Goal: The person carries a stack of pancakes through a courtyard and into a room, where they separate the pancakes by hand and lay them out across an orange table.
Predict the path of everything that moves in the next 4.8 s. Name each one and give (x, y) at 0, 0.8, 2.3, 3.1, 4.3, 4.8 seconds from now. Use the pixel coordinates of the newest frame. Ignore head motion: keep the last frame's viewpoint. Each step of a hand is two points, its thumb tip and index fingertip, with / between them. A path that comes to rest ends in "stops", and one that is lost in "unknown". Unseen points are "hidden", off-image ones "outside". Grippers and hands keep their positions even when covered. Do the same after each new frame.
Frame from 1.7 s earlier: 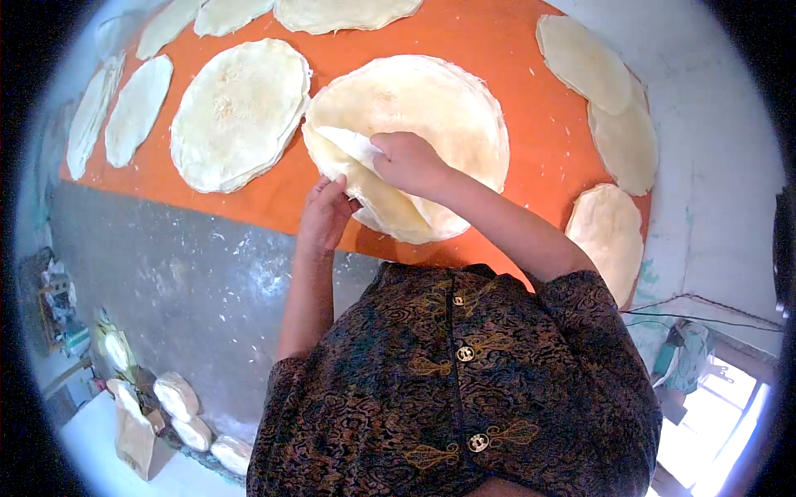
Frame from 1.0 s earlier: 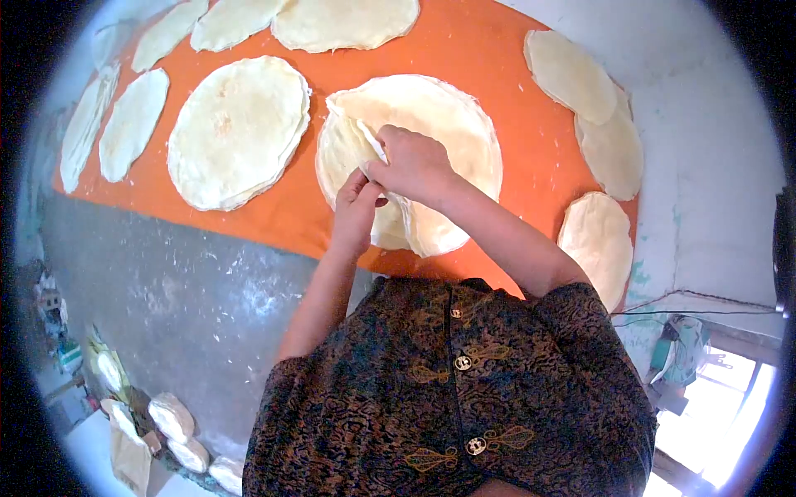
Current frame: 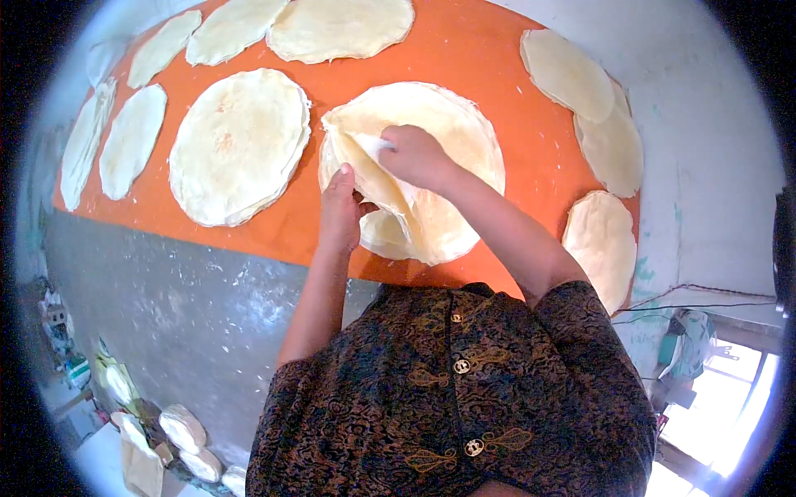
thin pale round pancake: (425, 155) (426, 156) (568, 138) stops
thin pale round pancake: hidden hidden (544, 176) (417, 143) outside (490, 35)
left hand: (346, 165)/(365, 163) (389, 179)/(386, 168) (365, 181)/(368, 168) (371, 184)/(381, 165) (328, 201)/(341, 199) (333, 189)/(353, 188)
right hand: (386, 153)/(390, 152) (372, 160)/(388, 158) (455, 174)/(457, 154) (410, 200)/(403, 174) (514, 1)/outside (483, 196)/(496, 175)

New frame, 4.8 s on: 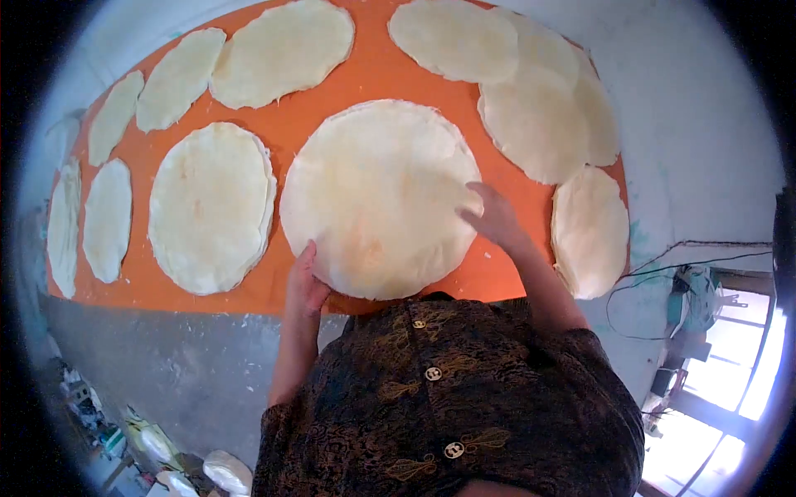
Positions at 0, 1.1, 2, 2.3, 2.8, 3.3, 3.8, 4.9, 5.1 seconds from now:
pancake with an orange toasted spot: (379, 199) (369, 206) (382, 194) (431, 126) (510, 26) (361, 102) stops
left hand: (311, 241)/(331, 233) (327, 248)/(331, 238) (338, 243)/(340, 228) (317, 253)/(316, 252) (309, 258)/(316, 246) (315, 253)/(325, 242) (321, 254)/(328, 249) (335, 252)/(333, 246) (328, 255)/(329, 251)
right hand: (461, 211)/(470, 185) (398, 244)/(390, 228) (380, 246)/(376, 235) (492, 98)/(494, 88) (558, 54)/(565, 57) (334, 276)/(336, 240) (349, 262)/(347, 239) (346, 265)/(341, 259) (348, 261)/(344, 252)

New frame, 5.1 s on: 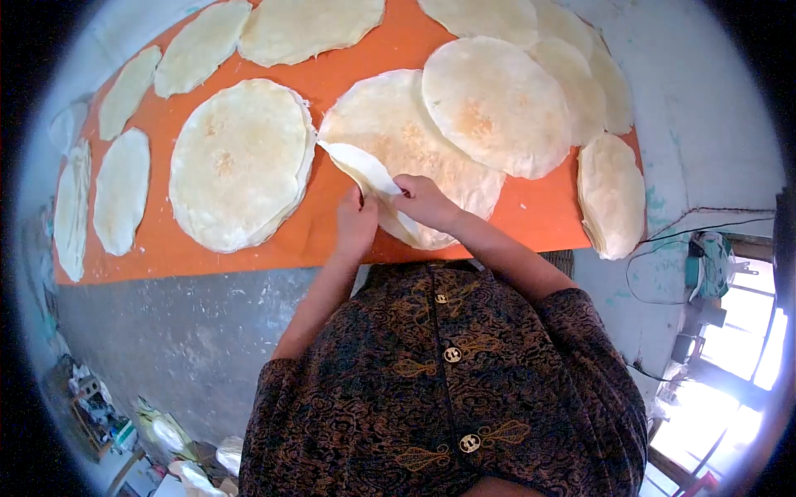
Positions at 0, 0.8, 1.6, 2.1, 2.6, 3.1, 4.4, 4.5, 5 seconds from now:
pancake with a speckled golden center: (410, 153) (545, 86) outside stops
very thin translucent pancake: hidden (384, 168) (373, 167) (363, 169) (363, 169) (363, 169) (394, 158) (387, 161) (365, 176)
thick pancake stack with a browned center: (243, 165) (243, 165) (243, 165) (243, 165) (220, 169) (210, 193) stops
stack of pale yellow pancakes: (311, 25) (311, 25) (311, 25) (311, 25) (304, 27) (294, 17) (292, 60) stops
left hand: (376, 195)/(375, 192) (295, 205)/(300, 204) (291, 205)/(298, 203) (248, 231)/(262, 228) (191, 229)/(190, 225) (272, 258)/(268, 259) (344, 159)/(348, 165) (332, 157)/(337, 163) (301, 206)/(303, 200)
right hand: (396, 200)/(391, 194) (618, 16)/(603, 11) outside (357, 24)/(357, 33) (347, 29)/(353, 35) (321, 15)/(319, 15) (472, 116)/(462, 118) (478, 123)/(468, 124) (539, 179)/(533, 181)

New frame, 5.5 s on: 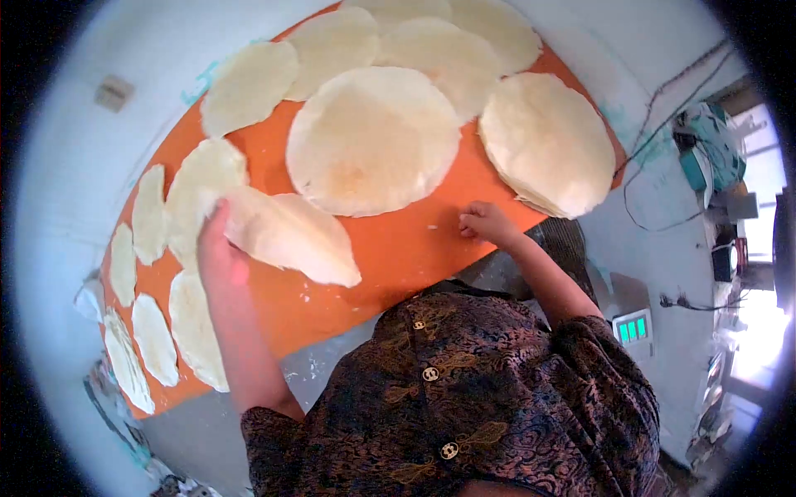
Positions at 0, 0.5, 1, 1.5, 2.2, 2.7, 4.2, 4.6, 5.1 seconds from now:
very thin translucent pancake: (286, 234) (301, 85) (302, 135) stops
smooth cream pancake: (547, 144) (547, 144) (547, 144) (551, 142) (558, 170) (560, 168) (540, 98) stops
thin golden pancake: hidden hidden hidden hidden hidden hidden (529, 207) (511, 215) (504, 212)
left hand: (221, 202)/(228, 192) (190, 93)/(198, 83) (273, 211)/(273, 209) (410, 218)/(421, 224) (531, 169)/(531, 162) (543, 191)/(539, 163) (520, 241)/(515, 210) (482, 252)/(484, 222) (445, 257)/(453, 245)
right hand: (461, 218)/(462, 222) (532, 235)/(527, 238) (570, 215)/(566, 219) (590, 185)/(586, 188) (566, 232)/(574, 210) (564, 215)/(569, 197) (512, 231)/(510, 210) (493, 239)/(485, 228) (487, 244)/(491, 229)

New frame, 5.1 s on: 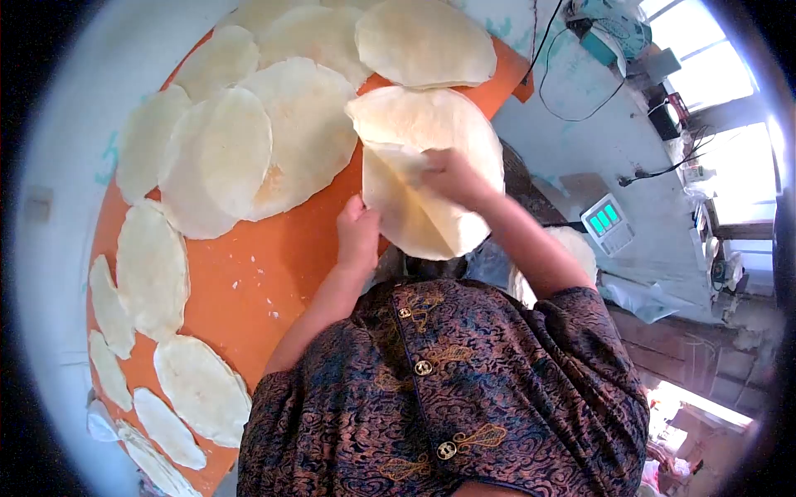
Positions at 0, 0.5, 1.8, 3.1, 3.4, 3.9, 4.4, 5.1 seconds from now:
thick pancake stack with a browned center: (201, 390) (201, 390) (201, 390) (201, 390) (201, 390) (204, 392) (184, 417) (190, 408)
stack of pale yellow pancakes: (153, 270) (153, 270) (153, 270) (153, 270) (153, 270) (153, 273) (152, 274) (145, 330)
thin golden pancake: (429, 155) (559, 49) (439, 69) stops
thin whitish translucent pancake: (398, 209) (360, 210) (350, 164) (298, 206) stops
left hand: (382, 207)/(384, 192) (290, 232)/(290, 215) (221, 191)/(213, 150) (234, 401)/(238, 395) (232, 428)/(235, 423) (231, 441)/(236, 438) (184, 468)/(180, 465) (161, 405)/(159, 387)
right hand: (418, 179)/(417, 165) outside (476, 107)/(465, 98) (303, 292)/(311, 304) (201, 278)/(206, 285) (171, 254)/(177, 253) (166, 261)/(172, 259) (104, 342)/(103, 326)

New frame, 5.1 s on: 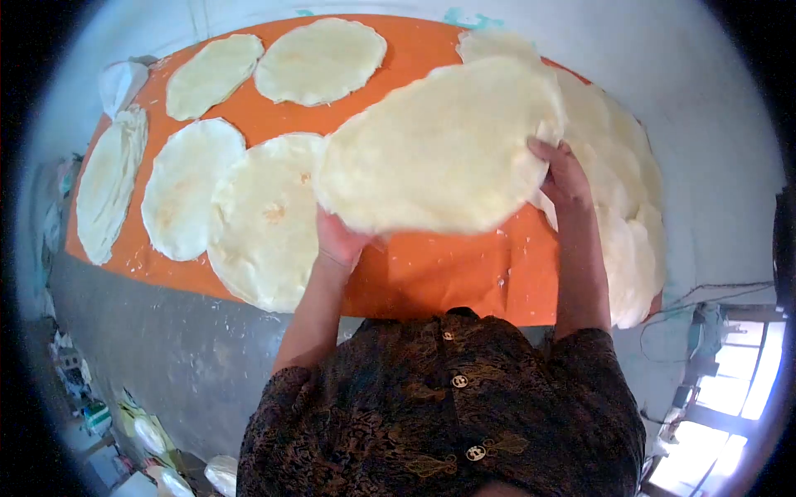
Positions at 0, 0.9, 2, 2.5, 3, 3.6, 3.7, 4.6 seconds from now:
stack of pale yellow pancakes: (438, 149) (429, 218) (431, 230) (435, 232) (408, 229) (414, 229) (418, 228) (429, 231)
thin pancake with ragged edges: hidden (445, 212) (448, 233) (459, 239) (502, 219) (654, 266) (638, 252) (570, 268)
left hand: (328, 190)/(369, 184) (394, 222)/(398, 218) (380, 224)/(387, 228) (398, 240)/(400, 243) (352, 243)/(355, 241) (346, 244)/(350, 241) (351, 244)/(356, 240) (380, 242)/(382, 237)
right hand: (535, 135)/(520, 121) (413, 244)/(413, 240) (400, 277)/(410, 270) (415, 246)/(417, 238) (557, 209)/(553, 203) (667, 208)/(668, 203) (625, 234)/(623, 227) (395, 252)/(396, 232)

